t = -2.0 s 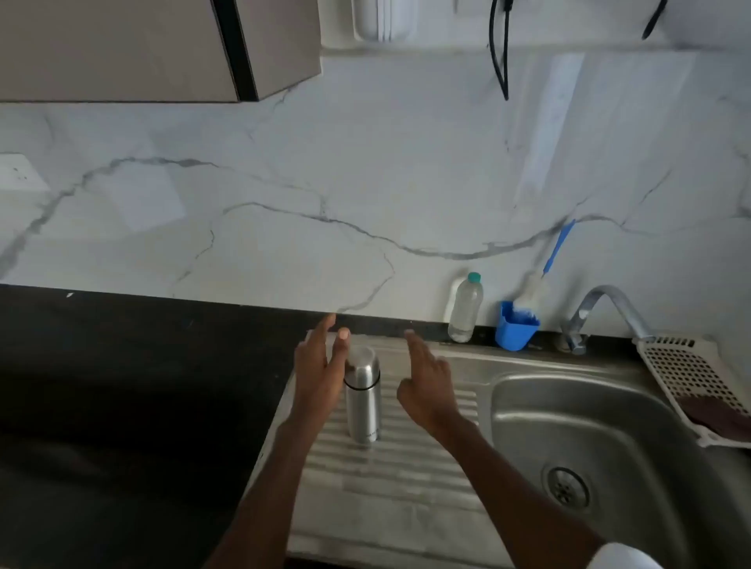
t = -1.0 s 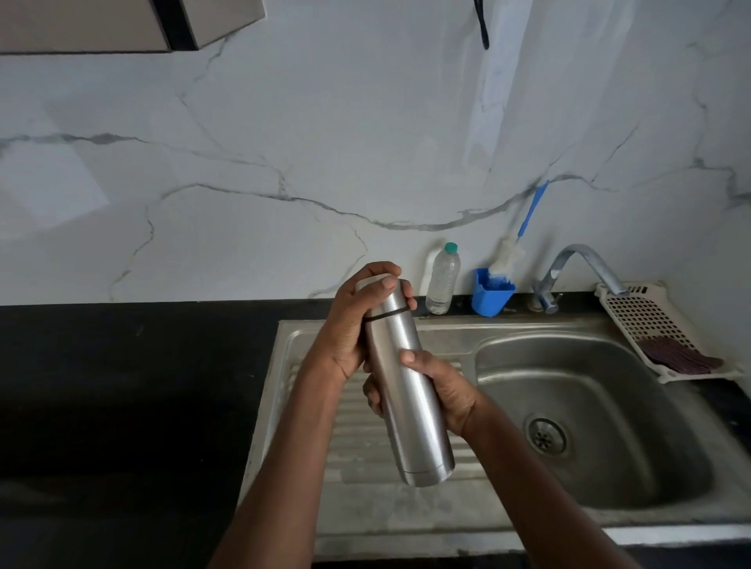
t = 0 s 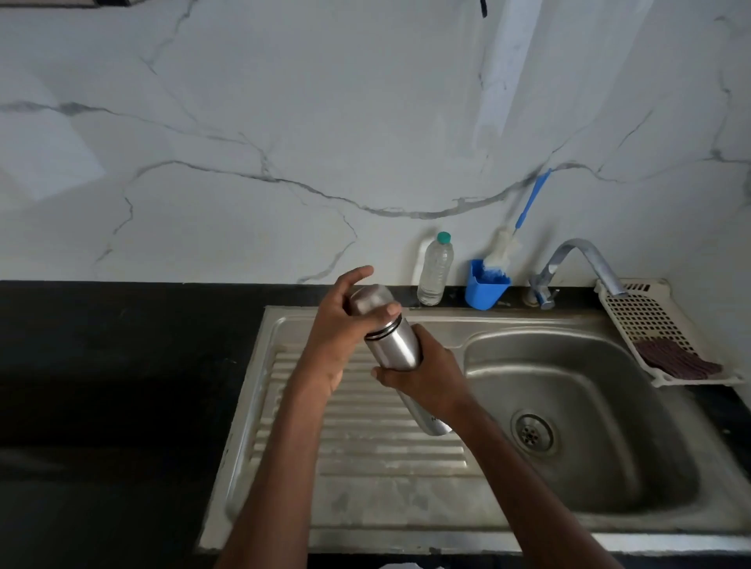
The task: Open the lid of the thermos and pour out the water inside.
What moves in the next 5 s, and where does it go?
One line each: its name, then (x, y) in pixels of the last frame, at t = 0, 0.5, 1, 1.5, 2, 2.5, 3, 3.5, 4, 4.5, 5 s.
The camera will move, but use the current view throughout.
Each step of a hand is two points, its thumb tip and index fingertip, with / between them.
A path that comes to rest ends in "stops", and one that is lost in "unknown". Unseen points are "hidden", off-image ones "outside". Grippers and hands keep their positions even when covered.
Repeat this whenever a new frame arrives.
steel thermos body: (411, 378) (411, 390) (402, 401) (448, 416) (482, 381) (477, 374) (458, 380) (495, 364) (548, 383) (624, 440) (586, 402)
steel thermos cap: (374, 307) (313, 312) (306, 391) (299, 397) stops
black thermos stopper: hidden (367, 334) (362, 347) (416, 318) (435, 308) (439, 308) (380, 301) (383, 387) (373, 394) stops
left hand: (400, 313)/(378, 276) (338, 329)/(311, 301) (323, 401)/(299, 377) (416, 321)/(416, 300) (465, 317)/(457, 291) (465, 318)/(446, 285) (404, 306)/(384, 283) (397, 404)/(387, 383) (448, 388)/(433, 354) (489, 410)/(463, 366) (489, 401)/(462, 367)
right hand: (374, 373)/(396, 341) (378, 397)/(392, 362) (372, 410)/(383, 374) (428, 390)/(407, 390) (444, 380)/(454, 351) (440, 373)/(450, 338) (432, 394)/(442, 359) (487, 382)/(491, 347) (533, 405)/(539, 366) (584, 437)/(594, 415) (578, 396)/(557, 396)

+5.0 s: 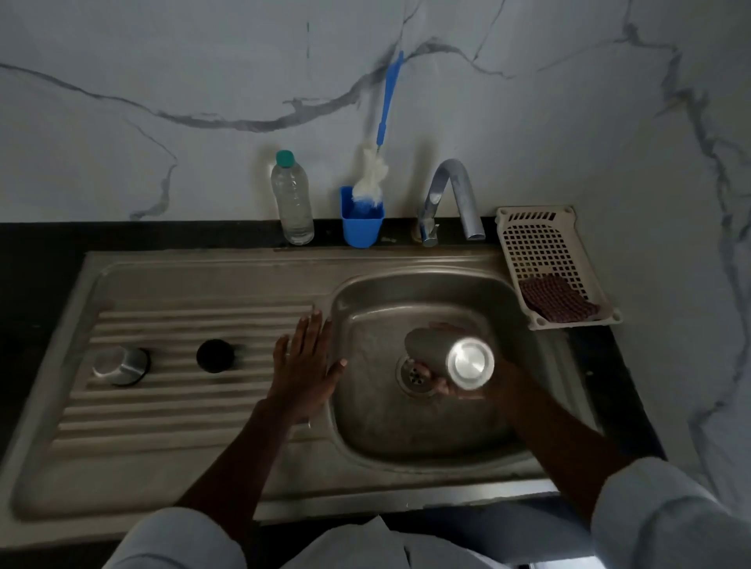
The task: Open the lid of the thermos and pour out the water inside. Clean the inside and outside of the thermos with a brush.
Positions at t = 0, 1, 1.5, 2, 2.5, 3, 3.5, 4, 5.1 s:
steel thermos body: (448, 354) (435, 338) (312, 341) (231, 331) (227, 336) (236, 335) stops
blue and white bottle brush: (372, 172) (372, 172) (372, 172) (372, 172) (372, 172) (372, 172) (372, 172) (377, 168) (434, 265)
left hand: (344, 357)/(326, 318) (345, 346)/(326, 313) (332, 368)/(306, 324) (259, 342)/(222, 314) (262, 350)/(211, 305) (218, 315)/(222, 293) (361, 303)/(331, 264) (362, 307)/(331, 272) (337, 336)/(334, 317)
right hand: (437, 350)/(423, 347) (428, 330)/(404, 336) (350, 330)/(312, 376) (314, 330)/(305, 371) (313, 343)/(306, 375) (364, 311)/(362, 300) (414, 197)/(383, 163) (427, 119)/(415, 142) (486, 320)/(480, 337)

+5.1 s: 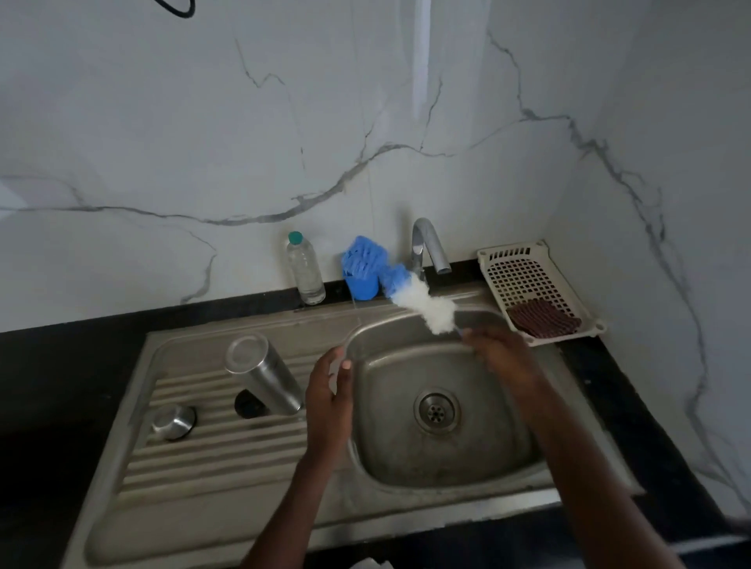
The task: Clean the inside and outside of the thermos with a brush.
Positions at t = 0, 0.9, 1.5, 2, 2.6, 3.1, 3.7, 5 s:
steel thermos body: (265, 375) (265, 375) (253, 317) (291, 306) (305, 327) (304, 320) (279, 324) (291, 321)
blue and white bottle brush: (420, 300) (425, 337) (393, 360) (370, 356) (374, 367) (375, 369) (368, 354) (377, 345)
left hand: (344, 364)/(341, 350) (283, 411)/(270, 415) (250, 289)/(228, 295) (280, 275)/(270, 288) (292, 298)/(284, 307) (292, 290)/(282, 298) (263, 297)/(260, 308) (277, 291)/(271, 311)
right hand: (461, 333)/(462, 350) (423, 377)/(427, 395) (431, 386)/(440, 408) (408, 369)/(415, 388) (382, 362)/(378, 380) (383, 368)/(374, 380) (403, 370)/(403, 388) (383, 355)/(382, 347)

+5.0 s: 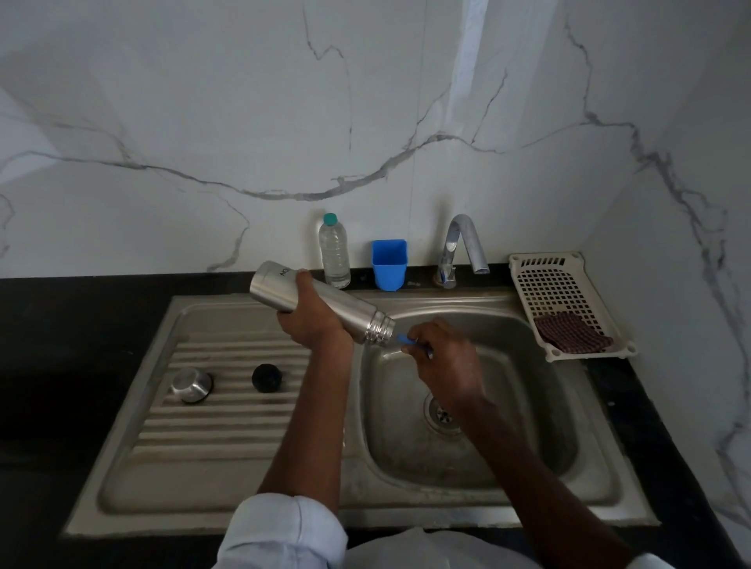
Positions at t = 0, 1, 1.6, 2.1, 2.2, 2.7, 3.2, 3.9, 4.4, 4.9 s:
steel thermos body: (322, 304) (280, 283) (306, 298) (330, 312) (316, 302) (318, 302) (310, 302) (317, 305) (310, 302) (272, 294)
blue and white bottle brush: (401, 339) (405, 334) (390, 331) (403, 342) (398, 331) (396, 337) (392, 337) (388, 348) (385, 343) (387, 339)
left hand: (310, 272)/(300, 291) (260, 264)/(284, 269) (280, 272)/(299, 288) (298, 279)/(314, 299) (289, 273)/(307, 292) (291, 273)/(310, 288) (288, 274)/(307, 287) (296, 277)/(316, 290) (288, 273)/(310, 287) (251, 270)/(273, 280)
right hand: (409, 350)/(409, 341) (451, 344)/(446, 360) (426, 340)/(426, 348) (412, 342)/(408, 341) (430, 342)/(423, 347) (425, 341)/(428, 365) (414, 354)/(415, 348) (394, 345)/(391, 355) (384, 349)/(390, 344) (432, 352)/(432, 368)

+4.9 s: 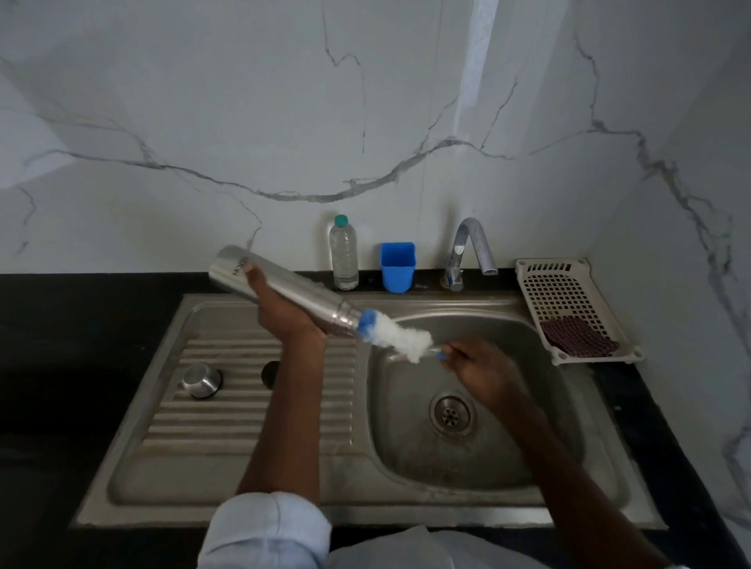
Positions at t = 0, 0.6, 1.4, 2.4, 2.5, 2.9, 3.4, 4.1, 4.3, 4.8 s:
steel thermos body: (285, 290) (294, 296) (326, 303) (337, 277) (340, 275) (324, 270) (284, 277) (290, 287) (310, 281) (316, 290)
blue and white bottle brush: (397, 337) (400, 337) (405, 337) (406, 321) (409, 316) (396, 318) (395, 328) (383, 325) (382, 331) (388, 329)
left hand: (266, 266)/(286, 277) (274, 268)/(295, 285) (304, 271)/(319, 294) (321, 244)/(339, 268) (326, 246)/(340, 271) (304, 244)/(329, 264) (266, 261)/(297, 266) (270, 267)/(304, 279) (293, 262)/(323, 271) (300, 268)/(327, 278)
right hand: (441, 350)/(440, 365) (442, 343)/(445, 365) (408, 347)/(404, 335) (411, 331)/(405, 321) (415, 326)/(411, 314) (405, 327)/(403, 339) (438, 344)/(439, 359) (430, 343)/(424, 346) (403, 336)/(400, 357) (395, 339)/(392, 339)

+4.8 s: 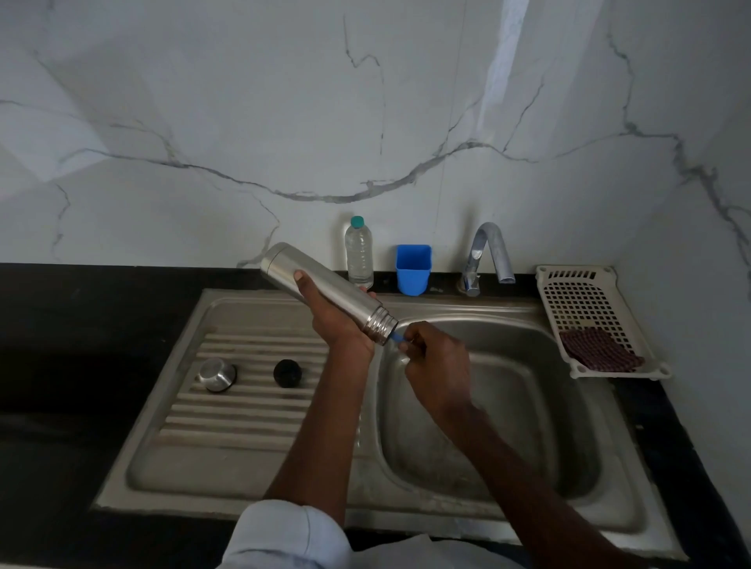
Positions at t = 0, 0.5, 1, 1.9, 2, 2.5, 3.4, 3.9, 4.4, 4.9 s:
steel thermos body: (329, 293) (327, 291) (322, 288) (319, 286) (296, 280) (324, 262) (356, 302) (377, 307) (373, 302) (378, 312)
blue and white bottle brush: (399, 336) (398, 333) (393, 337) (401, 329) (419, 336) (463, 321) (428, 323) (450, 305) (433, 315) (443, 300)
left hand: (313, 271)/(340, 281) (310, 268)/(339, 277) (305, 268)/(332, 279) (302, 264)/(328, 281) (283, 264)/(312, 275) (333, 253)/(326, 251) (346, 267)/(374, 284) (375, 271)/(392, 289) (367, 271)/(394, 283) (371, 283)/(391, 292)
right hand: (406, 345)/(403, 346) (400, 341)/(396, 335) (411, 344)/(413, 366) (437, 349)/(433, 338) (460, 360)/(452, 353) (483, 355)/(477, 363) (439, 334)/(433, 316) (462, 314)/(456, 311) (448, 321)/(443, 321) (466, 290)/(458, 290)

